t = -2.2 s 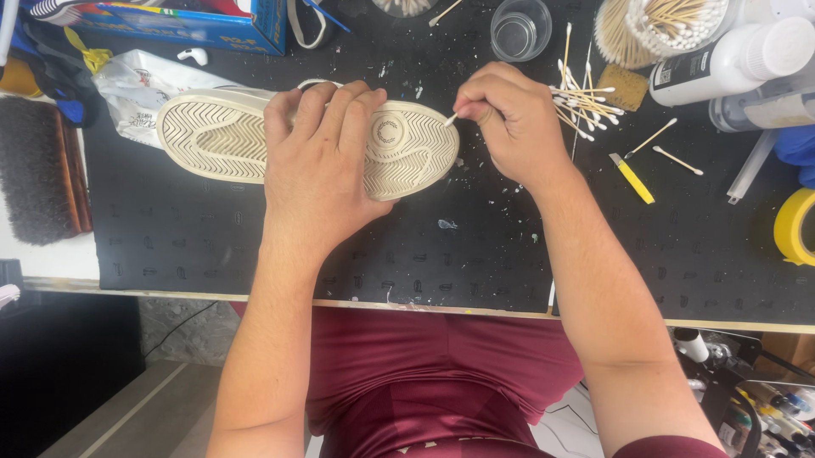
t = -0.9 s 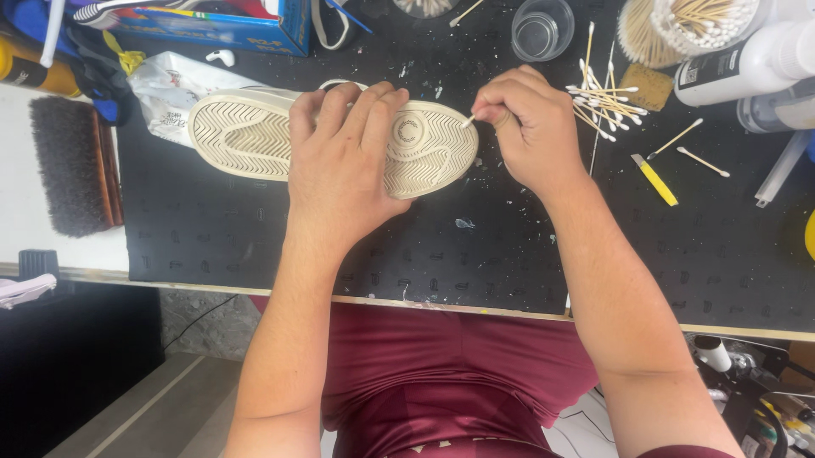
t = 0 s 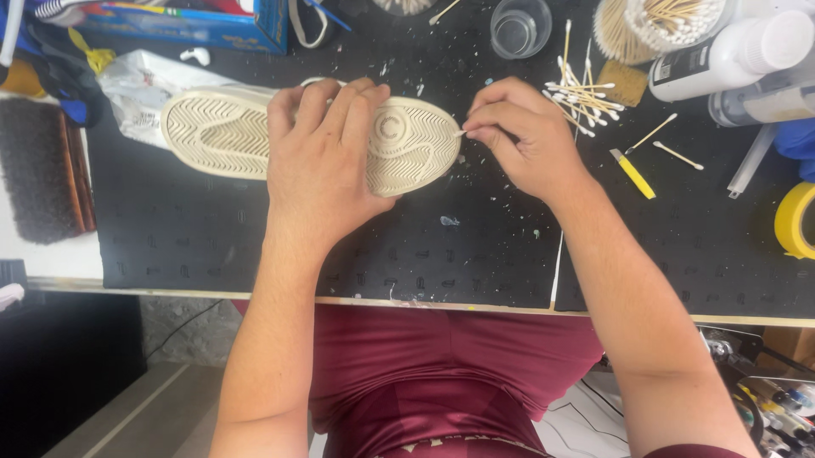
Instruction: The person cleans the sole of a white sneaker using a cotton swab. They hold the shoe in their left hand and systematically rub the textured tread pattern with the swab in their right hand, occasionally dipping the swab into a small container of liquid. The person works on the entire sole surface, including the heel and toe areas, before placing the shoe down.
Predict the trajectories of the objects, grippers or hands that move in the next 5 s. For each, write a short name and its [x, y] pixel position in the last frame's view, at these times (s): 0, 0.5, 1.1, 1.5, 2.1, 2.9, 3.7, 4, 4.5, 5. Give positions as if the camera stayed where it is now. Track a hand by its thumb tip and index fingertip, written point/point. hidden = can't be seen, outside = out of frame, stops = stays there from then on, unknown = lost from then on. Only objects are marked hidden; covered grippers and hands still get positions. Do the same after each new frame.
white sneaker with cream sole: [311, 139] [310, 137] [316, 136] [244, 200] [259, 185] [315, 112] [330, 121] [331, 119] stops
wooden cotton swab: [467, 131] [469, 142] [472, 145] [414, 175] [429, 167] [486, 131] [496, 138] [496, 142] [580, 34] [560, 40]
left hand: [389, 183]/[380, 90] [388, 188]/[386, 87] [394, 190]/[393, 88] [350, 240]/[328, 139] [356, 231]/[327, 121] [403, 185]/[399, 50] [410, 191]/[412, 63] [411, 188]/[412, 61] [410, 187]/[412, 55] [412, 182]/[410, 49]
right hand: [471, 134]/[470, 126] [475, 138]/[472, 132] [472, 147]/[473, 140] [418, 178]/[416, 171] [426, 168]/[423, 159] [482, 133]/[481, 120] [488, 144]/[487, 132] [486, 142]/[487, 131] [557, 24]/[560, 23] [545, 44]/[548, 45]

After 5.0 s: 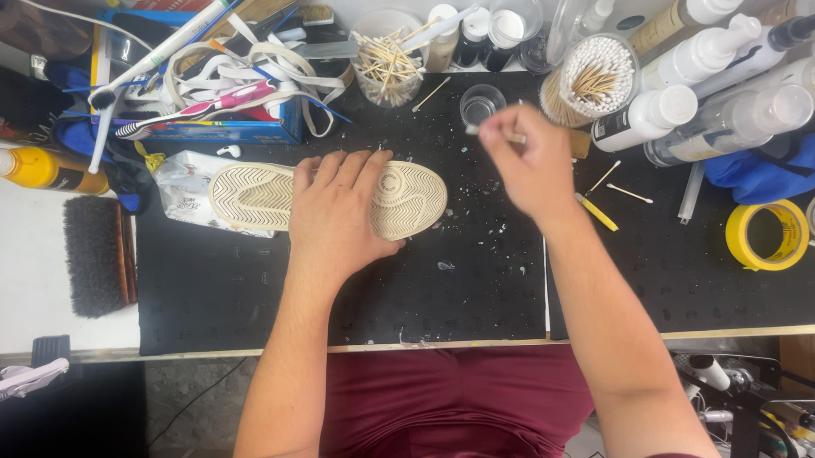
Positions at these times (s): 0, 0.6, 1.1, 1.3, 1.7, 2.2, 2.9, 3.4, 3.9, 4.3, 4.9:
white sneaker with cream sole: [329, 198] [327, 190] [327, 189] [327, 189] [328, 191] [333, 198] [346, 198] stops
wooden cotton swab: [495, 132] [458, 184] [456, 200] [455, 200] [457, 200] [496, 119] [480, 169] [468, 178] [466, 169] [466, 181] [469, 176]
left hand: [396, 243]/[383, 151] [400, 236]/[376, 136] [400, 232]/[378, 137] [400, 233]/[378, 138] [400, 233]/[378, 137] [391, 225]/[361, 129] [396, 229]/[371, 136] stops
right hand: [485, 136]/[488, 136] [446, 188]/[446, 178] [451, 199]/[451, 196] [449, 204]/[449, 199] [449, 197]/[448, 193] [493, 117]/[498, 118] [470, 159]/[467, 156] [465, 177]/[463, 169] [462, 170]/[461, 162] [459, 177]/[458, 170] [461, 178]/[462, 173]

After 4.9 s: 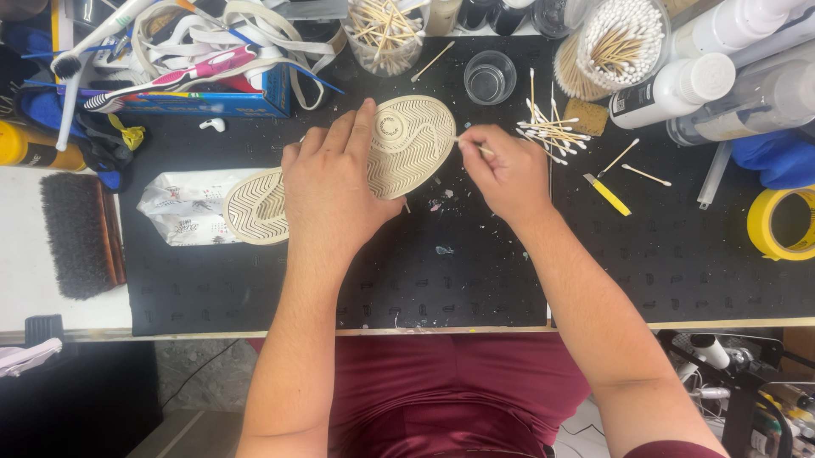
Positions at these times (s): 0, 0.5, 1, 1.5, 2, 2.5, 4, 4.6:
wooden cotton swab: [474, 145] [471, 150] [472, 148] [467, 154] [467, 153] [465, 159] [460, 150] [459, 152]

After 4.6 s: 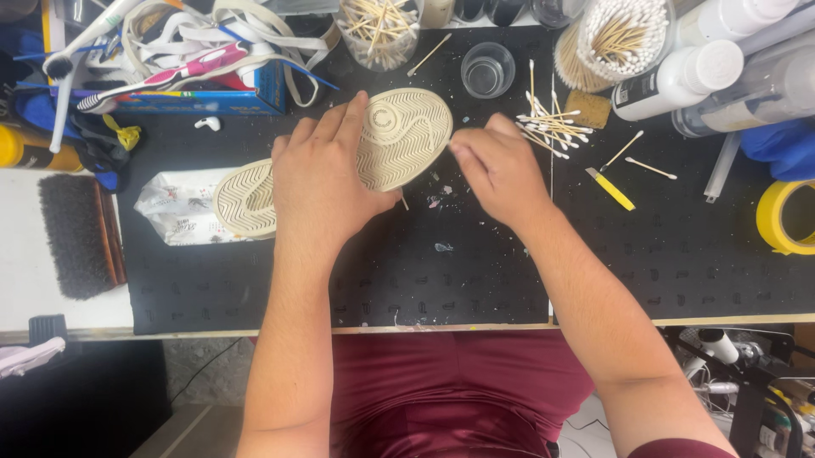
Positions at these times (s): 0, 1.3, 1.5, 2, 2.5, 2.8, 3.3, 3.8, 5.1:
white sneaker with cream sole: [334, 163] [332, 164] [333, 164] [334, 164] [366, 173] [360, 184] [347, 186] stops
wooden cotton swab: [457, 145] [446, 155] [442, 158] [443, 158] [508, 61] [498, 66] [484, 127] [463, 158] [458, 164]
left hand: [392, 200]/[358, 91] [390, 199]/[356, 92] [390, 199]/[357, 92] [390, 197]/[357, 92] [422, 199]/[351, 97] [418, 207]/[355, 109] [399, 209]/[351, 112] stops
right hand: [458, 144]/[457, 138] [450, 158]/[450, 155] [445, 163]/[445, 161] [447, 161]/[447, 158] [509, 69]/[512, 72] [499, 68]/[500, 68] [480, 121]/[484, 120] [460, 156]/[459, 159] [451, 163]/[450, 158]

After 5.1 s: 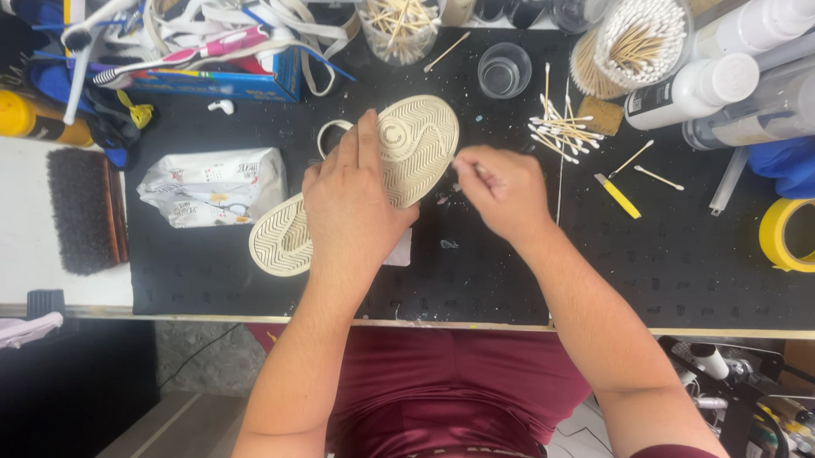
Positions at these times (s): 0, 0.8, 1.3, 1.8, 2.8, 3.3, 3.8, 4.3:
wooden cotton swab: [467, 164] [471, 162] [470, 159] [471, 153] [476, 138] [475, 159] stops
right hand: [461, 163]/[460, 157] [460, 163]/[458, 160] [462, 163]/[460, 159] [470, 155]/[473, 148] [482, 142]/[492, 126] [468, 161]/[471, 157] [466, 157]/[469, 153] [462, 159]/[461, 159]

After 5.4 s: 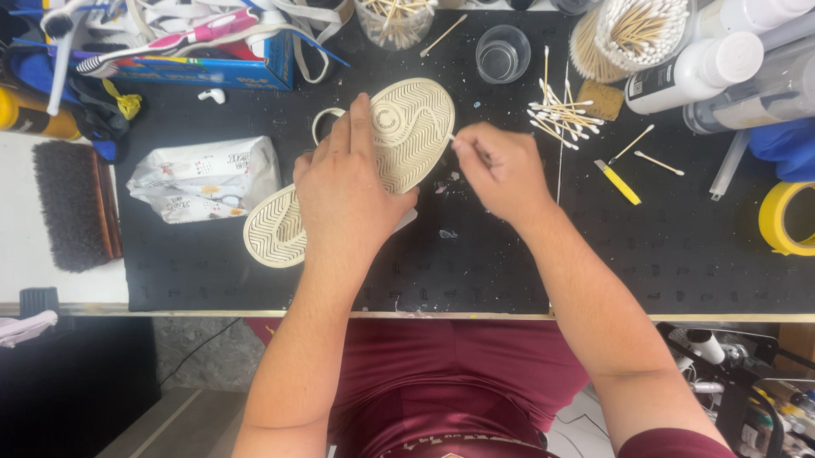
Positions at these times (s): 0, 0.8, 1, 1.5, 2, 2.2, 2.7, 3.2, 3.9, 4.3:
wooden cotton swab: [467, 145] [486, 124] [527, 67] [511, 50] [486, 127] [473, 139] [468, 139] [459, 141] [462, 148] [464, 145]
left hand: [409, 195]/[356, 94] [413, 198]/[352, 95] [416, 203]/[351, 96] [353, 237]/[274, 176] [353, 235]/[259, 195] [354, 233]/[259, 196] [358, 239]/[262, 205] stops
right hand: [457, 151]/[456, 150] [480, 127]/[482, 127] [521, 71]/[525, 77] [514, 52]/[518, 55] [481, 127]/[472, 120] [468, 138]/[465, 131] [460, 137]/[458, 133] [454, 147]/[451, 145] [459, 141]/[454, 142] [461, 145]/[458, 147]

